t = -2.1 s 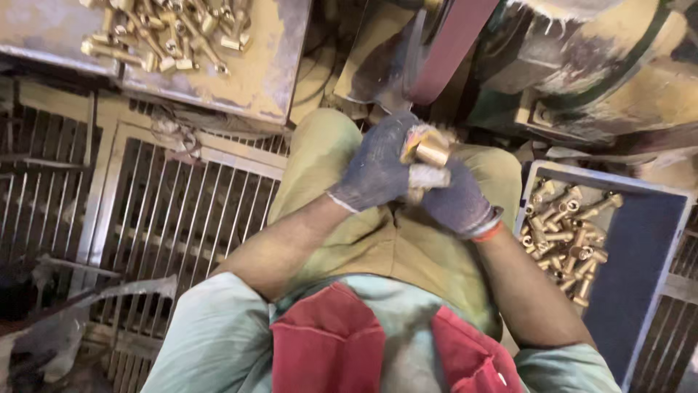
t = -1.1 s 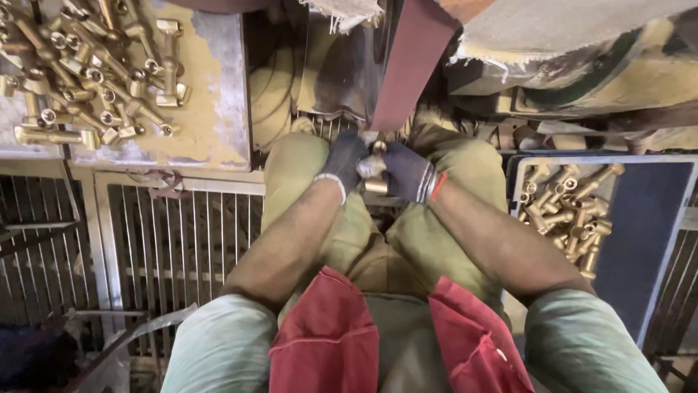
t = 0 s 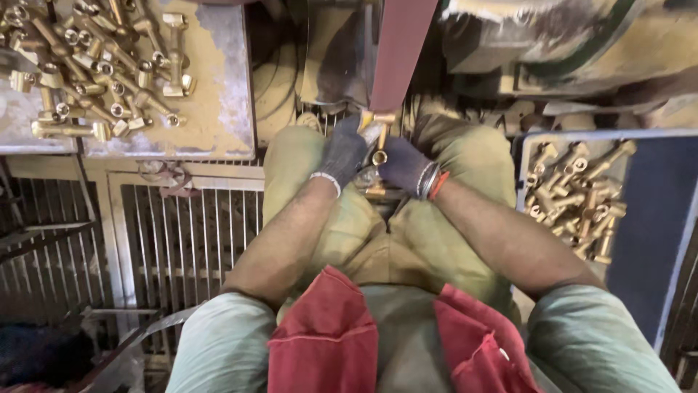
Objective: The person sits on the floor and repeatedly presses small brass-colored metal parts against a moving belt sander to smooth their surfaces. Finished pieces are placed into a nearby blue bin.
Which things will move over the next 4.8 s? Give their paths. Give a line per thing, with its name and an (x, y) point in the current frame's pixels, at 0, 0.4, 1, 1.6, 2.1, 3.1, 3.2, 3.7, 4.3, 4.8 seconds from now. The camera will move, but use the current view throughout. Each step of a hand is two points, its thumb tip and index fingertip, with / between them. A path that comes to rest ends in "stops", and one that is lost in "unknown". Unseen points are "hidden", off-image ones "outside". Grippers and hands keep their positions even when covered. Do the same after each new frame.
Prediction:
brass pipe fitting: (381, 153) (382, 150) (383, 139) (383, 134) (394, 182) (402, 101) (399, 104) (406, 115) (450, 178) (408, 102)
left hand: (377, 128)/(374, 121) (378, 129)/(376, 115) (371, 117)/(375, 114) (373, 118)/(379, 120) (373, 181)/(396, 149) (371, 117)/(373, 118) (373, 115)/(373, 116) (373, 119)/(375, 116) (387, 206)/(380, 155) (379, 128)/(376, 128)
right hand: (367, 174)/(364, 156) (373, 163)/(370, 147) (386, 151)/(385, 147) (370, 142)/(366, 143) (394, 216)/(385, 195) (403, 80)/(394, 94) (401, 81)/(391, 94) (416, 93)/(398, 112) (469, 187)/(429, 161) (399, 79)/(393, 98)

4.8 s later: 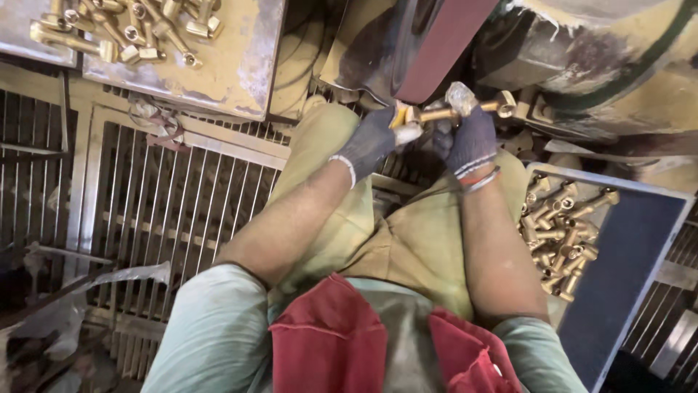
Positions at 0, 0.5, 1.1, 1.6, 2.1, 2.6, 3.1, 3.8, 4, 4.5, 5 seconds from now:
brass pipe fitting: (458, 111) (457, 105) (465, 119) (484, 218) (505, 186) (452, 106) (450, 118) (499, 202) (504, 189) (451, 111) (449, 106)
left hand: (421, 130)/(416, 129) (420, 112)/(420, 107) (427, 109)/(430, 100) (414, 169)/(421, 155) (432, 192)/(444, 153) (418, 117)/(419, 117) (414, 125)/(415, 122) (427, 215)/(436, 170) (432, 177)/(443, 171) (418, 123)/(418, 124) (415, 112)/(418, 110)
right hand: (458, 87)/(446, 104) (459, 85)/(448, 94) (454, 108)/(450, 97) (488, 228)/(465, 209) (509, 190)/(480, 172) (458, 88)/(447, 100) (458, 99)/(450, 113) (508, 210)/(475, 197) (495, 182)/(470, 176) (462, 78)/(452, 95) (469, 84)/(448, 103)

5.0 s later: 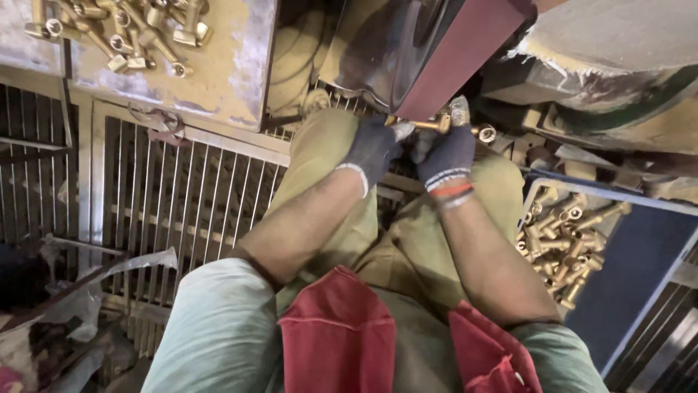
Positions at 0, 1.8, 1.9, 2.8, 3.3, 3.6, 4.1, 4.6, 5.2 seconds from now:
brass pipe fitting: hidden hidden hidden hidden (532, 204) (621, 270) (434, 212) (399, 165) (410, 166)
left hand: (409, 131)/(412, 127) (267, 151)/(273, 139) (255, 144)/(262, 137) (254, 151)/(257, 135) (258, 156)/(259, 139) (290, 140)/(302, 128) (430, 199)/(437, 166) (408, 139)/(406, 132) (411, 149)/(418, 131)
right hand: (464, 105)/(442, 124) (510, 258)/(516, 242) (495, 261)/(504, 247) (496, 170)/(503, 176) (520, 203)/(531, 197) (601, 256)/(599, 247) (403, 227)/(415, 199) (379, 176)/(386, 151) (396, 171)/(403, 155)

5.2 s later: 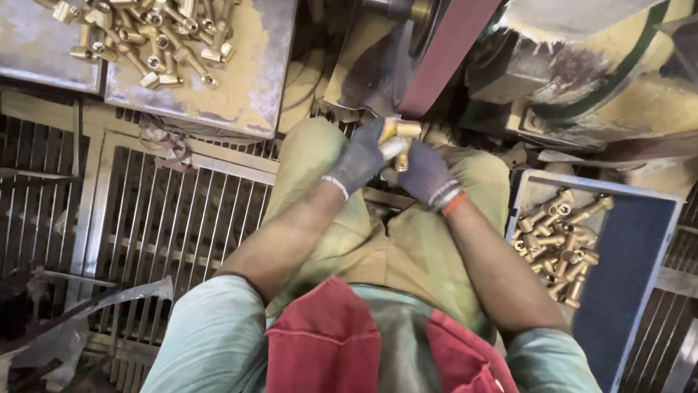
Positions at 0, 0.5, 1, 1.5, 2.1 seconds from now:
brass pipe fitting: (401, 158) (389, 160) (389, 143) (392, 149) (384, 146)
left hand: (401, 140)/(406, 123) (391, 139)/(395, 128) (385, 126)/(387, 128) (398, 127)/(403, 119) (388, 125)/(391, 127)
right hand: (388, 166)/(394, 151) (375, 180)/(375, 159) (380, 162)/(371, 156) (379, 162)/(384, 140) (367, 157)/(363, 142)

